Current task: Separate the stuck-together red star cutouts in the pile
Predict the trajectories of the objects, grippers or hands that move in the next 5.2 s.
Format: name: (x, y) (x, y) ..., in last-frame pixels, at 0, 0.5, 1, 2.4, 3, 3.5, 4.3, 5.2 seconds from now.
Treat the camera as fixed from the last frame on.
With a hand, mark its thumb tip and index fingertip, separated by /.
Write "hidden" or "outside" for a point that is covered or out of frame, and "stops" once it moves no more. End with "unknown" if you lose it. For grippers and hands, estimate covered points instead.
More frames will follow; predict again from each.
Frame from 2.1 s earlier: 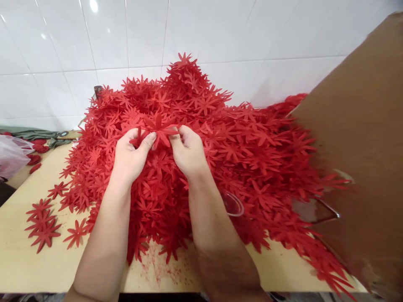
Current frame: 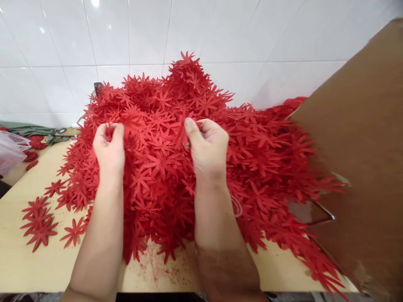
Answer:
stack of red star cutouts: (184, 128) (159, 136) (187, 132) (165, 128) (162, 128) (161, 132) (181, 126) (157, 129)
left hand: (121, 123)/(116, 128) (167, 137)/(163, 133) (128, 119)/(124, 129) (153, 127)/(151, 116) (158, 128)/(153, 129) (158, 134)/(158, 131) (145, 126)/(145, 129) (155, 128)/(154, 135)
right hand: (185, 118)/(187, 131) (162, 128)/(172, 140) (190, 118)/(188, 131) (169, 124)/(173, 147) (168, 122)/(170, 133) (162, 127)/(161, 133) (180, 120)/(177, 125) (157, 134)/(156, 135)

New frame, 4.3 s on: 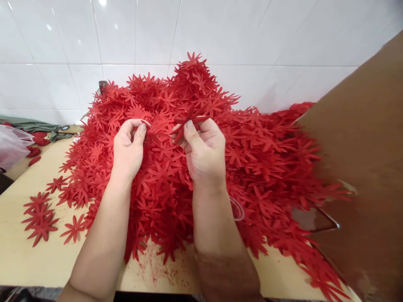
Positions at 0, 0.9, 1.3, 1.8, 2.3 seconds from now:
stack of red star cutouts: (186, 126) (162, 128) (144, 117) (164, 131) (180, 136)
left hand: (150, 124)/(149, 128) (161, 127)/(159, 135) (150, 119)/(141, 125) (162, 125)/(154, 147) (176, 142)/(171, 139)
right hand: (186, 120)/(182, 125) (162, 133)/(161, 135) (181, 127)/(188, 116) (159, 140)/(163, 143) (194, 115)/(188, 136)

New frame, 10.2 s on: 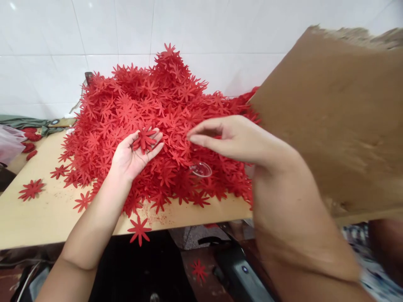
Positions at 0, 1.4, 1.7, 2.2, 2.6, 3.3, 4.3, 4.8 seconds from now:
stack of red star cutouts: (144, 139) (124, 137) (128, 135) (119, 137) (123, 140) (107, 147) (86, 149) (91, 146)
single red star cutout: (139, 230) (139, 230) (139, 230) (139, 230) (139, 230) (137, 229) (121, 217) (121, 217)
left hand: (140, 134)/(152, 130) (117, 134)/(122, 130) (124, 132)/(127, 131) (119, 130)/(116, 134) (125, 132)/(122, 136) (106, 140)/(105, 144) (97, 145)/(91, 147) (98, 139)/(97, 142)
right hand: (187, 141)/(184, 142) (130, 130)/(126, 129) (131, 123)/(132, 125) (194, 153)/(199, 147) (190, 175)/(201, 158) (142, 249)/(133, 235) (112, 136)/(104, 129) (114, 133)/(118, 134)

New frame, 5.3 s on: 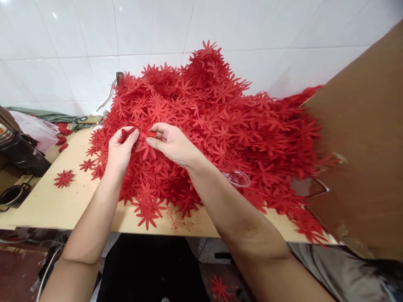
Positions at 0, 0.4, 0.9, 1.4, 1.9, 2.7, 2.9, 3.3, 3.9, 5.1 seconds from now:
stack of red star cutouts: (135, 137) (133, 137) (123, 138) (128, 142) (99, 137) (114, 141) (103, 141) (109, 149) (103, 147) (107, 152)
left hand: (142, 131)/(136, 132) (140, 132)/(135, 133) (133, 132)/(125, 137) (129, 133)/(127, 142) (107, 136)/(106, 135) (124, 136)/(118, 138) (114, 137)/(110, 140) (119, 146)/(118, 146) (112, 142)/(109, 145) (120, 149)/(117, 145)
right hand: (143, 139)/(145, 134) (144, 142)/(142, 132) (150, 129)/(152, 133) (137, 137)/(142, 142) (148, 137)/(143, 127) (129, 142)/(129, 132) (129, 138)/(131, 133) (127, 139)/(131, 139) (123, 145)/(127, 140) (124, 145)/(132, 143)

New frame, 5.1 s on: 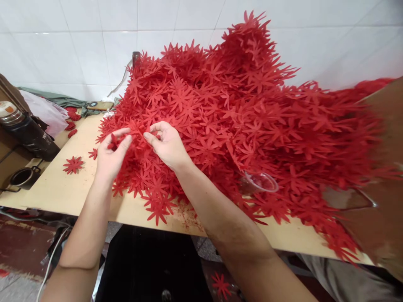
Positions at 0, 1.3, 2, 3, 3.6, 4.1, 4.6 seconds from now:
stack of red star cutouts: (121, 139) (118, 142) (119, 145) (96, 147) (110, 153) stops
left hand: (135, 138)/(132, 133) (133, 138)/(127, 140) (121, 140)/(125, 138) (101, 141)/(101, 140) (117, 147)/(117, 143) (117, 150)/(119, 145) (119, 151)/(121, 146)
right hand: (140, 133)/(149, 132) (132, 141)/(134, 140) (134, 146)/(135, 142) (130, 179)/(128, 176) (135, 148)/(141, 154) (126, 156)/(136, 151) (123, 144)/(136, 152)

